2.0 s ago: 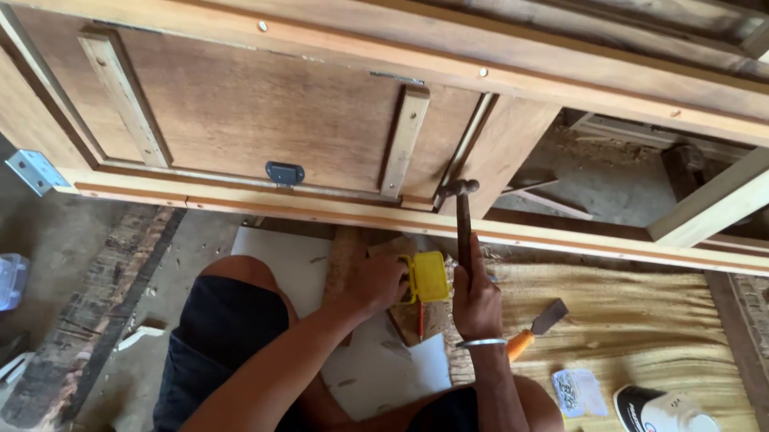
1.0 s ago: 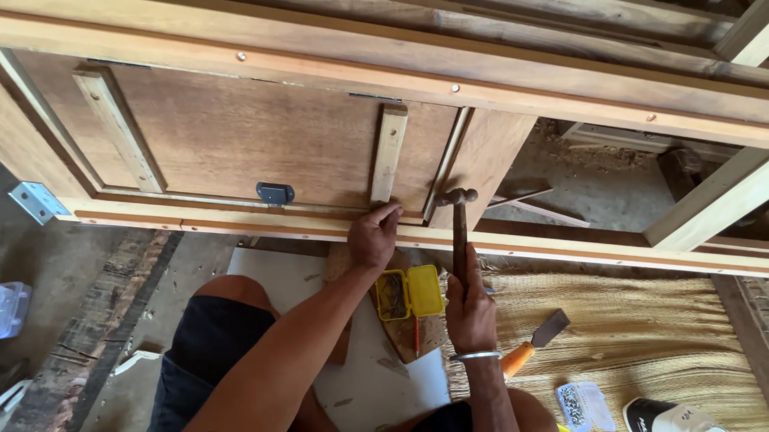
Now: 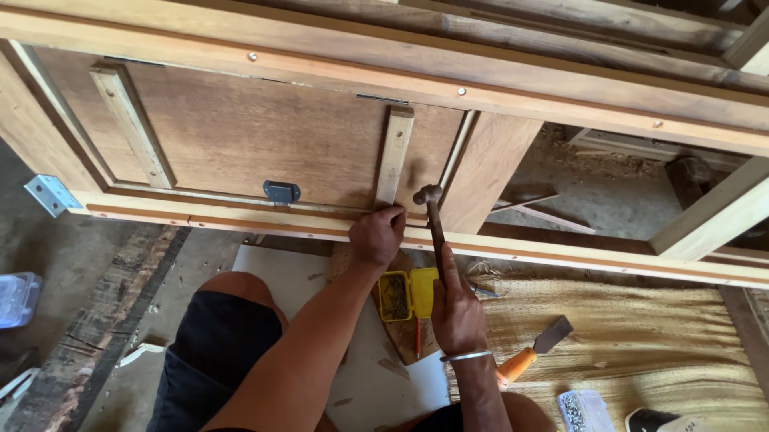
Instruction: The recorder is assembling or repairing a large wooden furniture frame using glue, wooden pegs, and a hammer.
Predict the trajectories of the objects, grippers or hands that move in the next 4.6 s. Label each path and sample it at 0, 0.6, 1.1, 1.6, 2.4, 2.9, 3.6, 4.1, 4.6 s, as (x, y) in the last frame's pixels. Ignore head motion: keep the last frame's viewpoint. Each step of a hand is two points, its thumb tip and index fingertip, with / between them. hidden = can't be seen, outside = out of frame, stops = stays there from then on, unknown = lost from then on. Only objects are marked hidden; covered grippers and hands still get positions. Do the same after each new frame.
ball-peen hammer with wooden handle: (435, 226) (426, 220) (434, 214) (478, 196) (484, 192) (433, 236) (432, 239) (441, 248) (366, 300)
left hand: (406, 213)/(402, 210) (404, 214)/(402, 210) (394, 254)/(393, 214) (384, 256)/(398, 217) (380, 257)/(393, 216) (380, 256)/(393, 215) (381, 263)/(394, 221) (373, 274)/(389, 224) (345, 77)/(320, 10)
right hand: (440, 281)/(450, 242) (438, 268)/(439, 229) (450, 265)/(451, 219) (477, 254)/(487, 215) (464, 259)/(478, 223) (446, 278)/(445, 237) (443, 280)/(436, 235) (448, 286)/(452, 249) (374, 306)/(381, 286)

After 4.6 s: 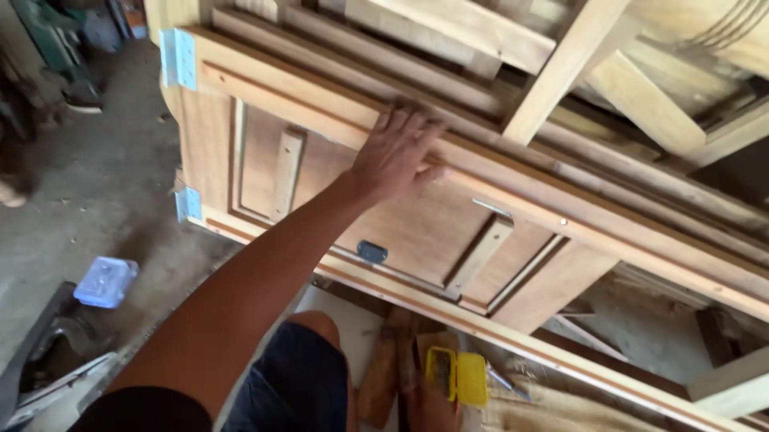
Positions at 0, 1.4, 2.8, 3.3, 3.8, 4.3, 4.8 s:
ball-peen hammer with wooden handle: (406, 360) hidden hidden hidden hidden (419, 339) (419, 339)
long wooden furniture frame with metal brackets: (565, 270) (501, 313) (509, 321) (509, 320) (510, 309) (518, 249) (552, 242)
hinged wooden door panel with battens: (384, 218) (374, 285) (376, 282) (372, 276) (381, 275) (379, 225) (377, 164)
left hand: (449, 172)/(444, 121) (368, 258)/(360, 254) (365, 257)/(362, 256) (365, 255)/(362, 251) (360, 251)/(366, 249) (448, 168)/(437, 165) (467, 192)/(477, 128)
right hand: (412, 368)/(422, 350) (546, 327)/(555, 301) (554, 332)/(558, 306) (533, 346)/(560, 311) (528, 345)/(560, 300) (535, 283)/(559, 245) (530, 207)/(574, 166)

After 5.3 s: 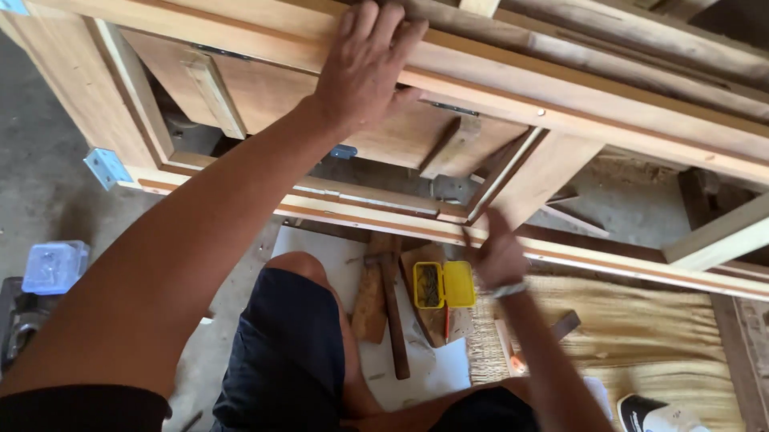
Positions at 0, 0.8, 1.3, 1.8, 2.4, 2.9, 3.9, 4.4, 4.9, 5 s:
ball-peen hammer with wooden handle: (392, 306) (392, 306) (392, 306) (372, 303) (366, 314) (371, 318) (564, 207) (631, 190) (665, 183) (575, 205)
chisel with orange handle: (556, 332) (538, 352) (564, 310) (509, 184) (504, 177) stops
long wooden furniture frame with metal brackets: (547, 162) (553, 172) (529, 150) stops
left hand: (421, 105)/(418, 26) (393, 130)/(387, 32) (537, 349)/(571, 278) (524, 209)/(527, 195) (522, 197)/(505, 192) (522, 194)/(519, 183) (520, 195)/(505, 178) (509, 194)/(501, 167) stops
right hand: (462, 230)/(477, 206) (526, 346)/(564, 328) (576, 302)/(557, 287) (357, 345)/(378, 304) (366, 359)/(373, 302) (375, 352)/(385, 306) (551, 258)/(552, 260) (622, 237)/(624, 207) (640, 243)/(635, 218) (622, 247)/(609, 226)

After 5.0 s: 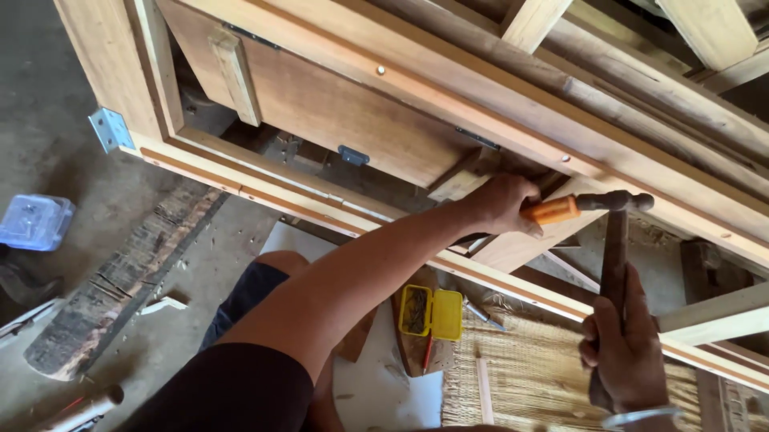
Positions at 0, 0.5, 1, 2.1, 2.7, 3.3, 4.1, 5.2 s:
ball-peen hammer with wooden handle: (615, 254) (684, 257) (712, 249) (701, 280) (691, 273) (668, 264) (461, 327) (536, 342)
chisel with orange handle: (538, 214) (537, 212) (554, 211) (552, 220) (546, 218) (539, 217) (453, 221) (527, 323)
left hand: (538, 237)/(533, 199) (536, 234)/(528, 206) (548, 235)/(534, 211) (544, 240)/(527, 215) (537, 236)/(524, 211) (530, 237)/(518, 209) (459, 241)/(466, 221) (502, 387)/(628, 324)
right hand: (647, 307)/(636, 284) (626, 304)/(657, 265) (655, 302)/(707, 275) (600, 300)/(636, 269) (598, 293)/(634, 263) (589, 298)/(624, 265) (428, 374)/(437, 349) (505, 347)/(494, 351)

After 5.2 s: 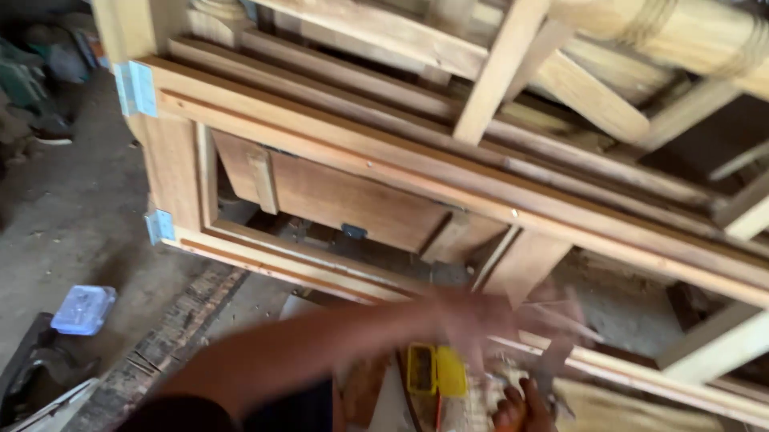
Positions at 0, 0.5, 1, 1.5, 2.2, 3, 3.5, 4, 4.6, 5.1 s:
ball-peen hammer with wooden handle: (547, 390) outside stops
chisel with orange handle: (541, 378) outside (504, 419) stops
long wooden furniture frame with metal brackets: (529, 258) (562, 281) (520, 247) (480, 274) (468, 276) (468, 274) (467, 272) (465, 276) (472, 274) (471, 268)
hinged wooden door panel with battens: (351, 202) (351, 202) (412, 244) hidden hidden hidden hidden hidden hidden hidden
left hand: (497, 404)/(589, 334) (439, 174)/(416, 135) (426, 209)/(394, 163) (415, 204)/(392, 208) (352, 257)/(348, 260) (354, 268)/(349, 265) (357, 257)/(353, 250) (348, 260)/(348, 260) (344, 262)/(338, 256) (356, 258)/(360, 259)
right hand: (525, 407)/(515, 414) outside (558, 332)/(602, 326) (527, 320)/(554, 281) (520, 323)/(562, 279) (522, 321)/(562, 280) (517, 318)/(561, 280) (520, 324)/(562, 284) (524, 322)/(565, 283) (517, 312)/(563, 274)

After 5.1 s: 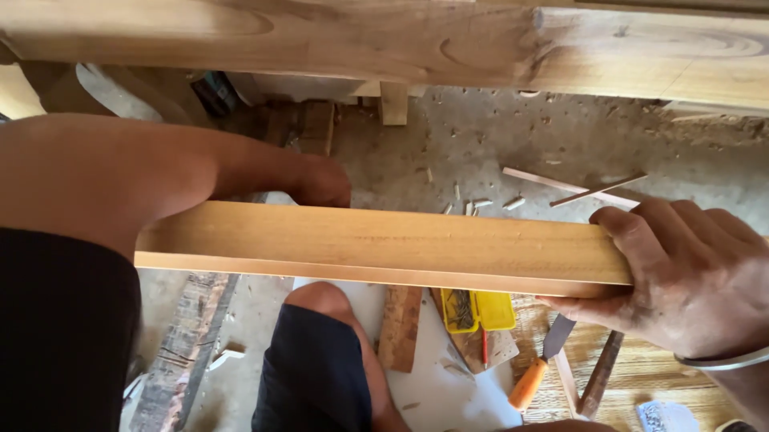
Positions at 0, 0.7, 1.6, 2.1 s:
long wooden furniture frame with metal brackets: (457, 250) (470, 237) (462, 240) (463, 244)
left hand: (330, 219)/(337, 216) (336, 192)/(335, 188) (348, 199)/(353, 195) (337, 199)/(342, 194)
right hand: (539, 292)/(609, 223) (569, 283)/(609, 209) (557, 288)/(610, 215) (563, 292)/(610, 212)

